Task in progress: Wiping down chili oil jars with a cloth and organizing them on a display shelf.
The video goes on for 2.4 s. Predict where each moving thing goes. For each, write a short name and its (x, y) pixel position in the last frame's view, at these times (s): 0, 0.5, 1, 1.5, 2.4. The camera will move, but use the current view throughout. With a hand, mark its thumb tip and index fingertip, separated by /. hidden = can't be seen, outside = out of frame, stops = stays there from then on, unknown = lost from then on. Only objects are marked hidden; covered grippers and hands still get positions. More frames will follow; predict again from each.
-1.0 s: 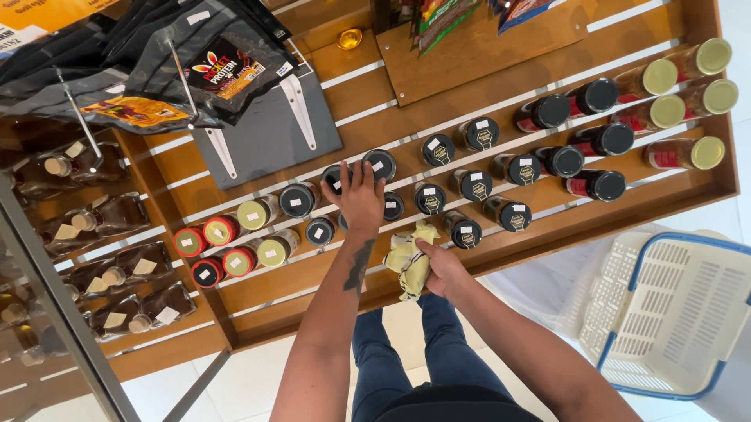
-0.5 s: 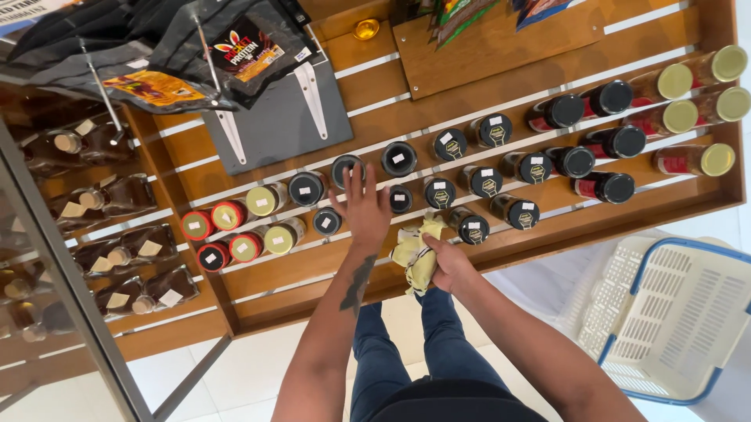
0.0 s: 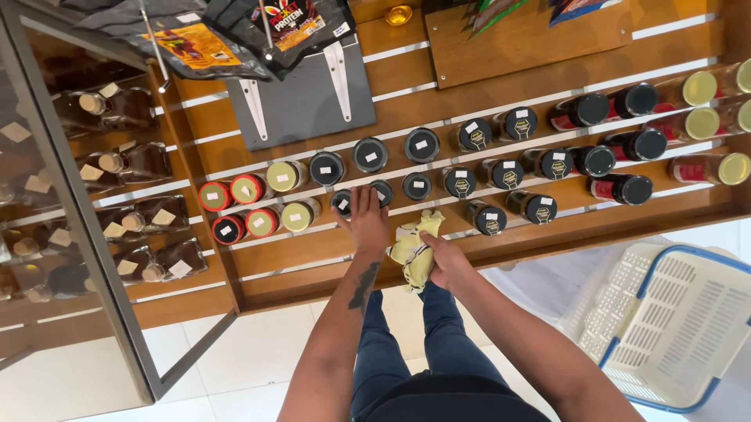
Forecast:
yellow cloth: (415, 249) (415, 249) (411, 251) (416, 249) (369, 241)
left hand: (386, 206)/(374, 187) (380, 215)/(362, 192) (382, 201)/(370, 181) (381, 206)/(363, 186) (353, 239)/(382, 238)
right hand: (423, 231)/(422, 233) (423, 233)/(423, 235) (417, 235)/(417, 236) (421, 234)/(421, 236) (363, 265)/(371, 233)

